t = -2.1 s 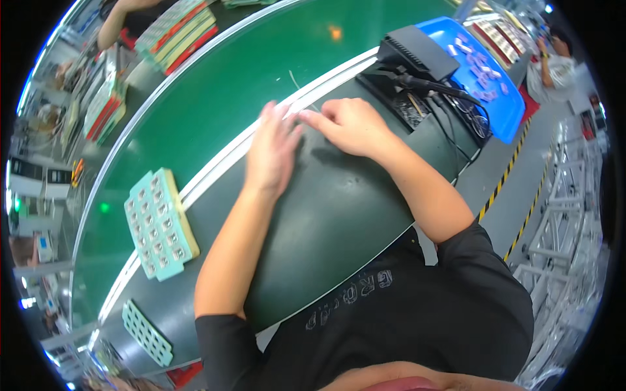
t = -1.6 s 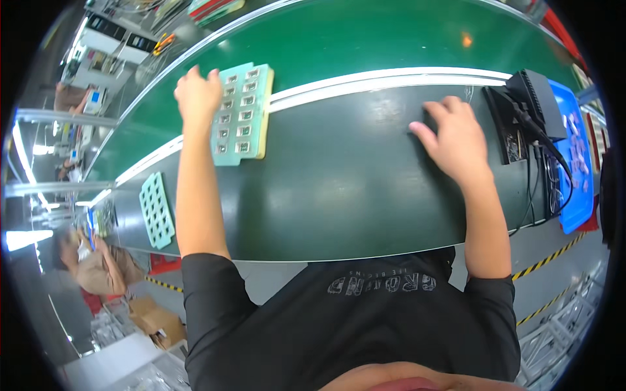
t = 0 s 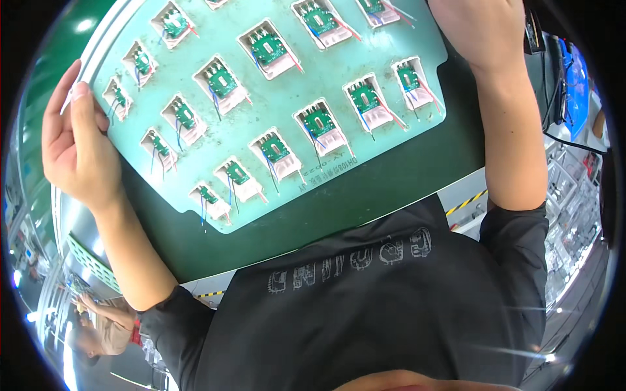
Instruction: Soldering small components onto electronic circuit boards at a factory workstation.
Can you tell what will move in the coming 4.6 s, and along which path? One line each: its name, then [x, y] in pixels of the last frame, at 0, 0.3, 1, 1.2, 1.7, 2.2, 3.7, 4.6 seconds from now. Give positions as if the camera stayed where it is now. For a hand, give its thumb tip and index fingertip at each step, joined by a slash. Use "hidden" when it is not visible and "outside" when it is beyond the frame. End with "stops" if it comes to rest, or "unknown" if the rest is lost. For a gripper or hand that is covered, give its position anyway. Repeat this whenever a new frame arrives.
mint green slotted jig cover: [269, 98] [272, 102] [251, 104] [254, 104] [249, 104] [221, 119] [233, 98] [160, 105]
left hand: [83, 85]/[79, 67] [84, 89]/[81, 69] [85, 97]/[84, 77] [88, 97]/[88, 76] [98, 94]/[94, 68] [97, 104]/[91, 77] [116, 86]/[120, 59] [83, 115]/[84, 95]

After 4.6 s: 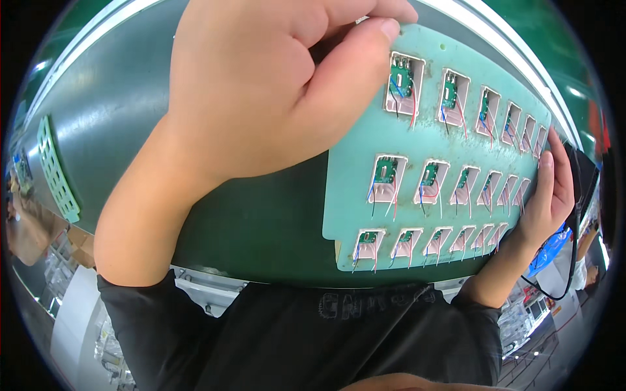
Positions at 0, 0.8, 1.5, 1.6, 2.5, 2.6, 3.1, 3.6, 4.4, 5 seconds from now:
mint green slotted jig cover: [450, 156] [419, 146] [417, 149] [415, 149] [430, 149] [433, 149] [454, 145] [451, 148] [455, 147] [457, 143]
left hand: [381, 29]/[404, 18] [311, 24]/[343, 9] [307, 36]/[340, 23] [311, 32]/[344, 21] [324, 10]/outside [335, 9]/outside outside outside outside outside
right hand: [546, 154]/[547, 129] [541, 144]/[533, 129] [534, 139]/[523, 128] [533, 138]/[522, 128] [540, 138]/[532, 131] [541, 139]/[532, 132] [547, 142]/[538, 143] stops

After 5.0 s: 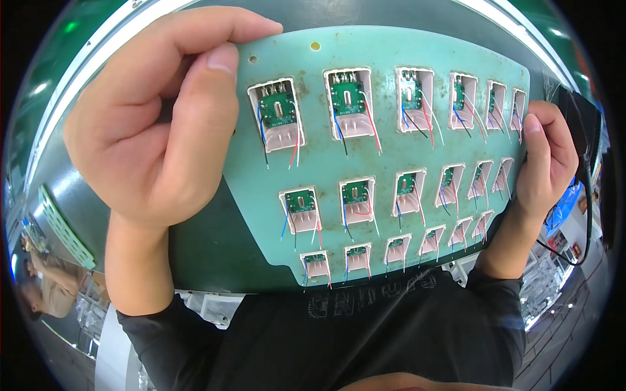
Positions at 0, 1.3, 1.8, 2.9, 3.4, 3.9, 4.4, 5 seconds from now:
mint green slotted jig cover: [381, 164] [407, 162] [444, 165] [461, 180] [464, 174] [376, 164] [381, 164] [391, 173]
left hand: [190, 58]/[226, 31] [222, 47]/[257, 22] [231, 41]/[268, 17] [216, 51]/[251, 16] [205, 58]/[238, 22] [219, 64]/[241, 43] [219, 81]/[215, 111] [226, 86]/[216, 117]
right hand: [529, 116]/[522, 113] [530, 116]/[524, 117] [535, 126]/[527, 124] [539, 135]/[534, 139] [543, 136]/[541, 137] [544, 130]/[541, 134] [565, 206]/[563, 190] [585, 192]/[582, 182]

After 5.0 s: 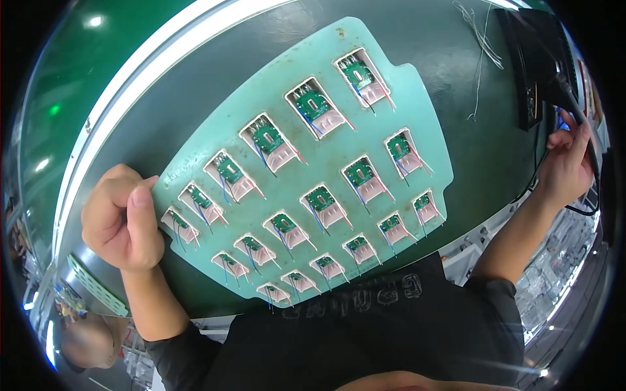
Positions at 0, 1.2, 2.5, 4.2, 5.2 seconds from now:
mint green slotted jig cover: [298, 191] [314, 183] [304, 191] [296, 201] [312, 208]
black soldering iron: [569, 98] [566, 136] [487, 136] hidden hidden

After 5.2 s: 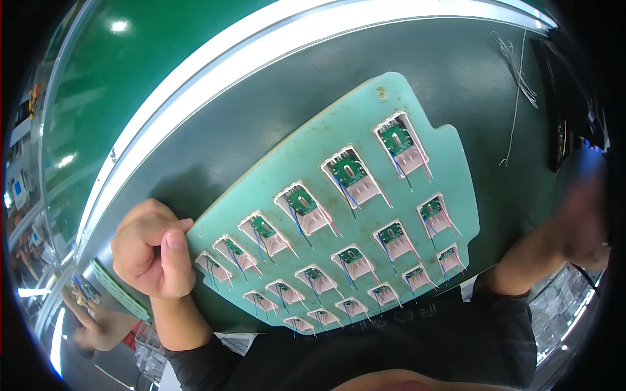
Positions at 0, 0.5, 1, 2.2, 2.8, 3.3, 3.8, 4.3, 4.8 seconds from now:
mint green slotted jig cover: [333, 239] [298, 190] [285, 174] [378, 199] [364, 200] [364, 200] [345, 210] [360, 153] [104, 274]
black soldering iron: hidden hidden [594, 143] hidden [590, 123] stops
left hand: [174, 222]/[173, 236] [160, 192]/[168, 205] [155, 170]/[166, 182] [222, 179]/[227, 186] unknown

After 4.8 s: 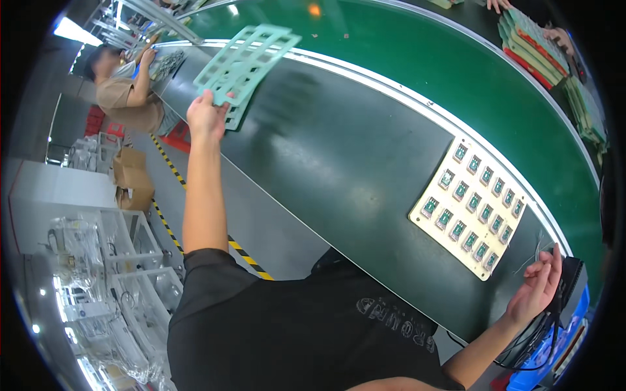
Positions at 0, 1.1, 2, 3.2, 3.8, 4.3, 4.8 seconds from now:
mint green slotted jig cover: [245, 63] [229, 89] [232, 85] [229, 90] stops
green-covered jig with circuit boards: hidden hidden hidden [397, 51] [363, 96] [448, 235] [463, 226]
left hand: [208, 89]/[218, 87] [240, 109]/[220, 113] [241, 104]/[210, 91] [480, 143]/[496, 105] [358, 51]/[347, 56] [449, 133]/[445, 113] [435, 147]/[436, 137]
right hand: [547, 267]/[555, 247] [525, 261]/[525, 254] [514, 251]/[522, 238] [487, 242]/[505, 226] [483, 239]/[494, 224] [512, 236]/[519, 221] [504, 251]/[510, 230]

